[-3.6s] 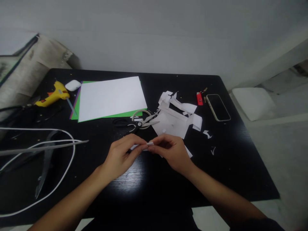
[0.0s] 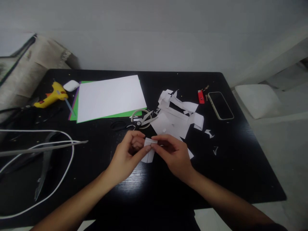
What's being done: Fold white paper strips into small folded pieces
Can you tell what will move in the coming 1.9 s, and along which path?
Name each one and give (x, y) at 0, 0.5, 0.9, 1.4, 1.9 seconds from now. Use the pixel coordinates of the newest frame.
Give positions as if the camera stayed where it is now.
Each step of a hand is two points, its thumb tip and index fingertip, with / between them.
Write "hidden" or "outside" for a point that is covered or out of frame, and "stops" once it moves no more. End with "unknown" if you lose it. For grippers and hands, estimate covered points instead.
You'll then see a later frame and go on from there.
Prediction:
left hand: (149, 146)/(144, 137) (146, 145)/(144, 144) (146, 144)/(147, 142) (145, 144)/(146, 148) (147, 146)/(147, 148)

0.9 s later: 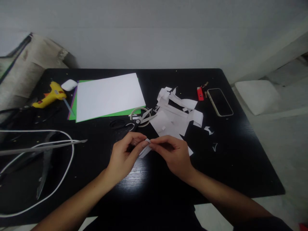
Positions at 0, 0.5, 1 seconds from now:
left hand: (146, 142)/(146, 139) (144, 142)/(145, 145) (146, 143)/(146, 146)

